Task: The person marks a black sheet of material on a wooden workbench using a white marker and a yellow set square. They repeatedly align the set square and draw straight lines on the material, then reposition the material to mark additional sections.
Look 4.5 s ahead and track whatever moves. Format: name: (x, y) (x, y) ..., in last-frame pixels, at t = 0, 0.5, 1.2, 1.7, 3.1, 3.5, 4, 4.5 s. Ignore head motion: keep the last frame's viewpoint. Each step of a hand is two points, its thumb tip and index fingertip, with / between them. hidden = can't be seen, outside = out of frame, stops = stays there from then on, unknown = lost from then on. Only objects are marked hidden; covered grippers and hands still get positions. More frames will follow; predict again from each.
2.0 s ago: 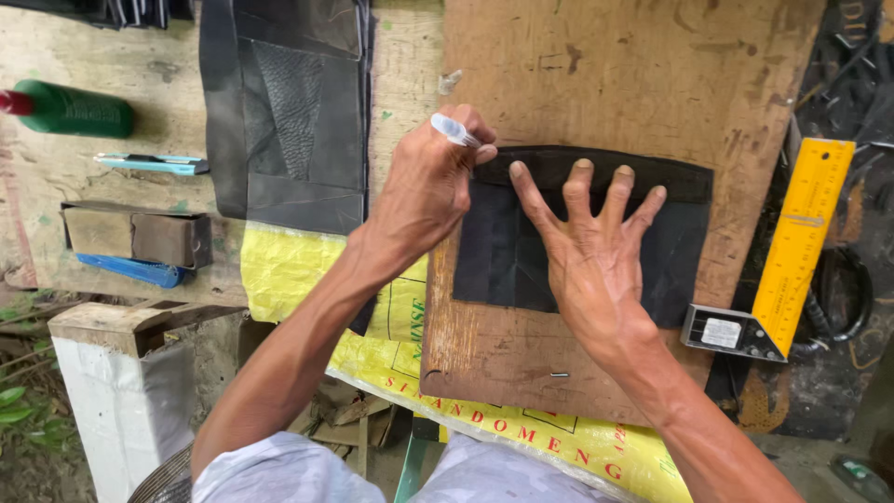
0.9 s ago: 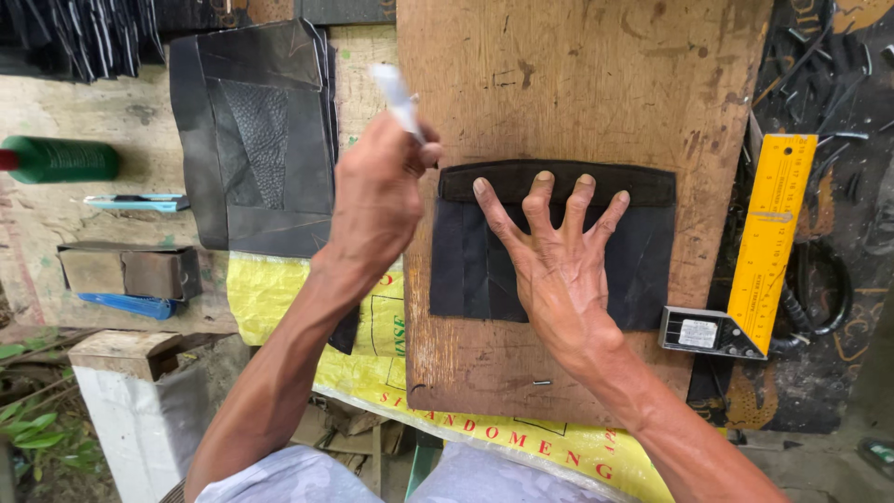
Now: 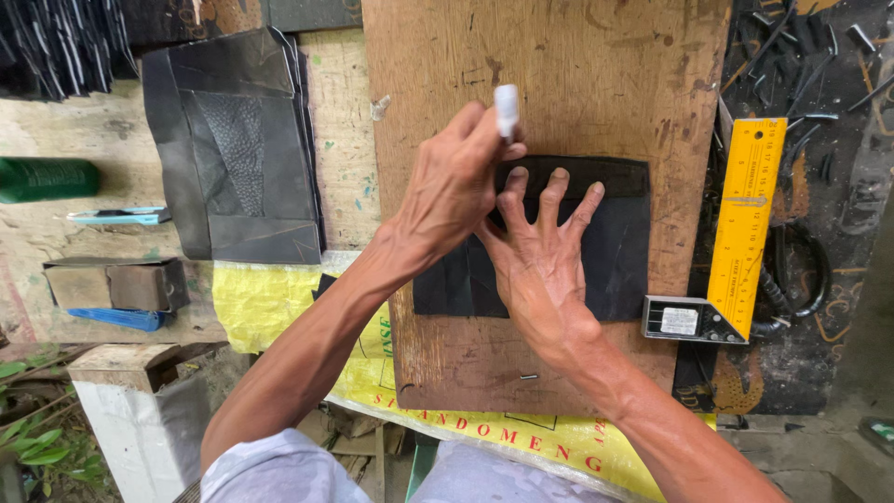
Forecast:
white marker pen: (507, 112) (555, 107) (702, 127) (322, 179) (364, 216) (352, 226) (285, 82) (426, 162)
curved black template strip: (542, 176) (537, 176) (517, 171) (542, 187) (534, 177) (533, 172) (528, 131) (614, 71)
left hand: (512, 150)/(513, 128) (560, 146)/(564, 127) (650, 172)/(678, 153) (393, 148)/(386, 142) (404, 187)/(406, 180) (398, 188)/(396, 190) (323, 146)/(336, 133) (442, 206)/(425, 187)
right hand: (513, 240)/(478, 203) (504, 249)/(488, 203) (492, 237)/(466, 186) (511, 238)/(471, 189) (465, 205)/(431, 181) (464, 198)/(433, 169) (552, 167)/(539, 138) (647, 123)/(640, 83)

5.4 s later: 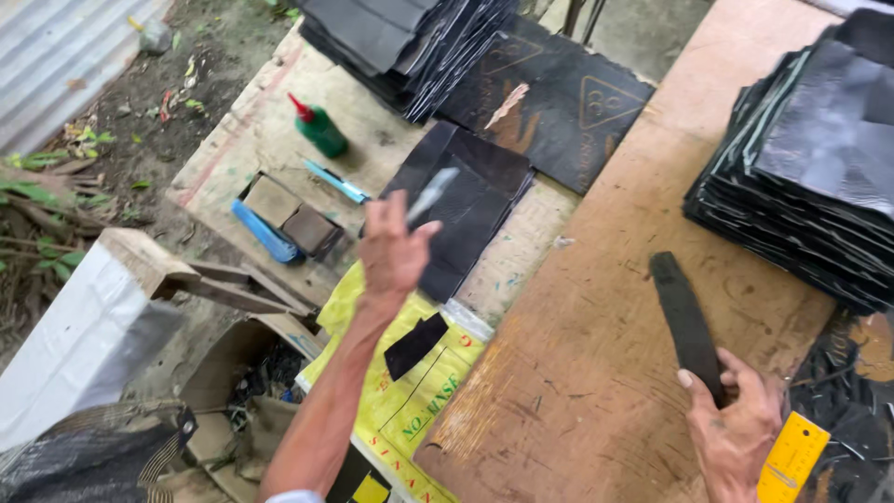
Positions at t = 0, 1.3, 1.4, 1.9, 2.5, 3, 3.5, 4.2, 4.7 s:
white marker pen: (429, 196) (475, 128) (546, 166) (601, 246) (667, 279) (638, 264) (639, 267) (648, 276) (648, 270)
curved black template strip: (689, 328) (679, 319) (776, 364) (773, 394) (673, 329) (656, 324) stops
black patchwork leather panel with pebbled wedge: (454, 207) (551, 268) (603, 308) (622, 366) (639, 370) stops
left hand: (441, 222)/(402, 191) (519, 217)/(526, 194) (555, 260)/(558, 251) (580, 286)/(562, 278) (623, 292)/(637, 284) (603, 286)/(616, 277) (602, 288)/(616, 279) (603, 283)/(618, 278) (591, 266)/(605, 269)
right hand: (687, 377)/(720, 356) (685, 374)/(698, 350) (765, 413)/(779, 396) (783, 445)/(797, 430) (728, 362)/(737, 338) (737, 378)/(744, 365) (731, 379)/(741, 366) (744, 381)/(742, 376) (743, 383)/(744, 374)

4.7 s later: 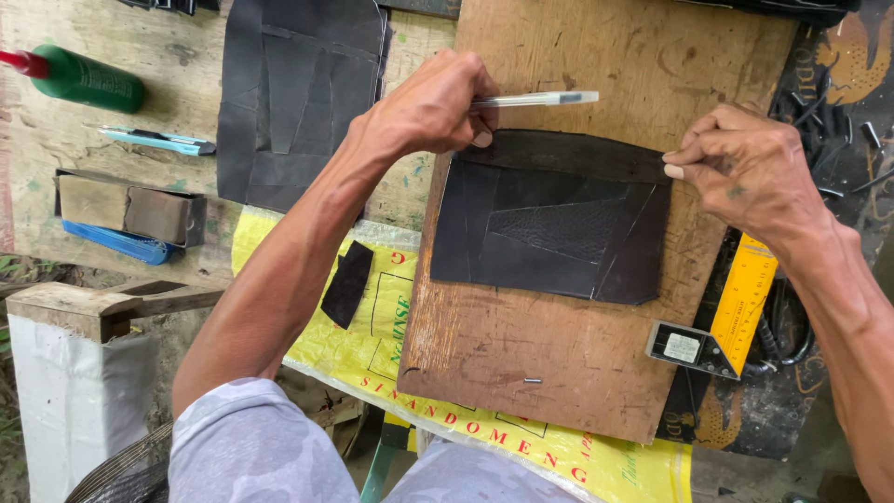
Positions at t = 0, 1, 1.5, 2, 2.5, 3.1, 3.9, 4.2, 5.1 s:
white marker pen: (531, 99) (528, 119) (520, 121) (540, 120) (546, 131) (465, 25) (728, 127) (720, 140) (720, 131)
curved black template strip: (566, 154) (565, 158) (557, 160) (574, 158) (572, 157) (569, 159) (533, 157) stops
left hand: (470, 127)/(485, 123) (472, 133)/(486, 131) (459, 130)/(477, 131) (472, 136)/(483, 137) (471, 142)/(487, 136) (497, 9)/(479, 45) (681, 173)/(671, 170) (681, 180)/(668, 172) (678, 159)/(677, 154)
right hand: (674, 174)/(671, 164) (667, 178)/(672, 170) (660, 178)/(662, 169) (645, 215)/(629, 168) (603, 225)/(578, 158) (577, 217)/(535, 147) (533, 224)/(528, 161) stops

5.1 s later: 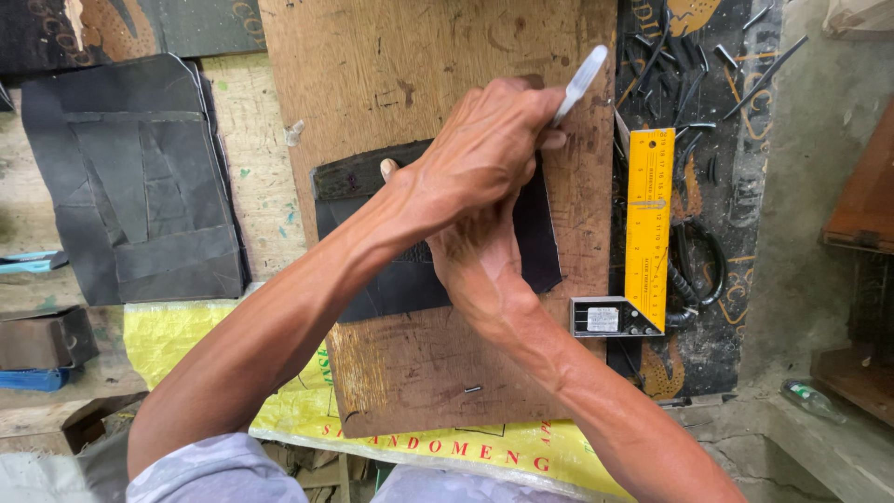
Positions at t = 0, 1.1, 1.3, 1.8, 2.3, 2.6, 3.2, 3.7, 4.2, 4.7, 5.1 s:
white marker pen: (578, 85) (570, 96) (491, 109) (477, 82) (418, 69) (415, 82) (363, 106) (275, 130) (427, 103) (446, 66) (370, 106)
curved black template strip: (412, 156) (412, 156) (380, 167) (461, 167) (439, 161) (436, 164) (428, 167) (426, 168) (435, 156) (454, 151) (434, 161)
left hand: (548, 125)/(545, 121) (537, 129)/(538, 121) (493, 136)/(503, 132) (478, 106)/(494, 124) (435, 120)/(444, 116) (421, 128)/(437, 124) (371, 139)/(393, 137) (314, 158)/(305, 158) (386, 135)/(388, 120) (463, 125)/(453, 107) (389, 129)/(410, 110)
right hand: (436, 227)/(413, 167) (434, 223)/(423, 167) (441, 224)/(418, 176) (456, 228)/(406, 178) (443, 229)/(399, 188) (443, 224)/(389, 191) (442, 224)/(374, 183) (440, 217)/(355, 180) (434, 226)/(389, 194) (436, 228)/(404, 191) (428, 231)/(379, 177)

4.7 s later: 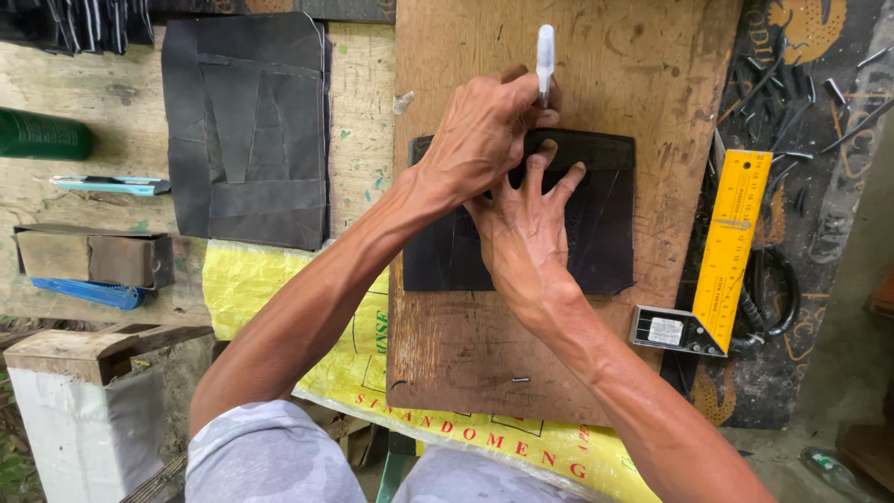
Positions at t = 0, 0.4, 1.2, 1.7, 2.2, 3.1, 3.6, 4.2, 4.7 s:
white marker pen: (545, 64) (477, 86) (365, 152) (336, 155) (317, 58) (443, 317) (430, 300) (685, 334) (705, 302)
curved black template strip: (531, 147) (512, 152) (499, 146) (500, 139) (520, 152) (501, 156) (552, 80) stops
left hand: (547, 122)/(542, 104) (487, 111)/(515, 95) (386, 157)/(386, 144) (376, 117)/(375, 111) (344, 95)/(354, 103) (429, 344)/(432, 336) (444, 334)/(444, 326) (600, 395)/(597, 383) (453, 284)/(449, 266)
right hand: (494, 218)/(470, 178) (486, 220)/(453, 160) (497, 205)/(419, 146) (492, 197)/(417, 143) (510, 210)/(493, 152) (518, 182)/(482, 154) (649, 248)/(643, 225) (674, 328)/(647, 326) (680, 312)/(696, 291)

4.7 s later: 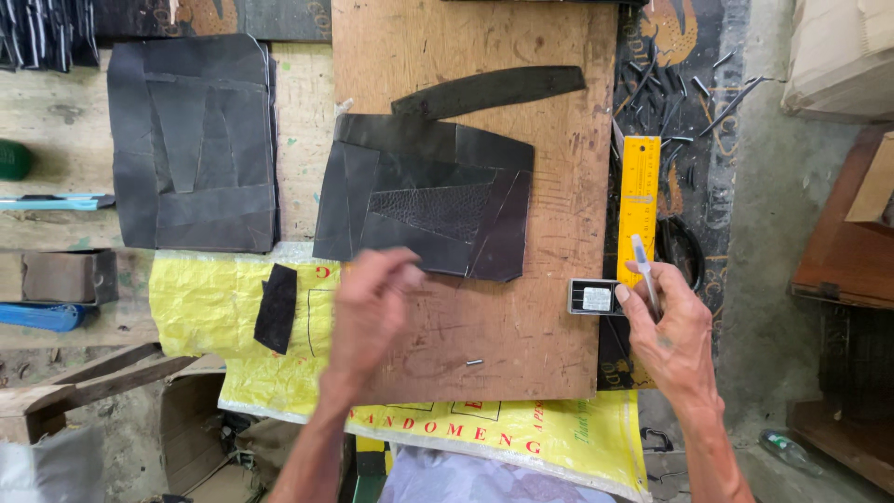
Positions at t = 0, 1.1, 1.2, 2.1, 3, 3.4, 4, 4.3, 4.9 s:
white marker pen: (647, 277) outside outside (495, 119) (587, 84) (585, 44) (566, 148) (561, 163) (590, 162)
curved black template strip: (487, 89) (487, 89) (487, 89) (389, 116) (451, 101) (440, 106) (380, 144) (395, 172) (455, 210)
black patchwork leather panel with pebbled wedge: (425, 198) outside outside outside outside outside hidden hidden hidden
black patchwork leather panel: (193, 142) (193, 142) (193, 142) (204, 160) (438, 173) (432, 172) (458, 239) (467, 251) (468, 260)
left hand: (414, 272)/(410, 256) outside outside (188, 223)/(123, 222) (386, 146)/(387, 99) (335, 92)/(326, 40) (365, 187)/(364, 172) (376, 201)/(369, 188) (421, 205)/(428, 184)
right hand: (626, 288)/(638, 268) outside outside (476, 167)/(478, 145) (551, 121)/(553, 92) (550, 97)/(544, 78) (551, 176)/(556, 164) (551, 184)/(554, 173) (575, 189)/(570, 180)

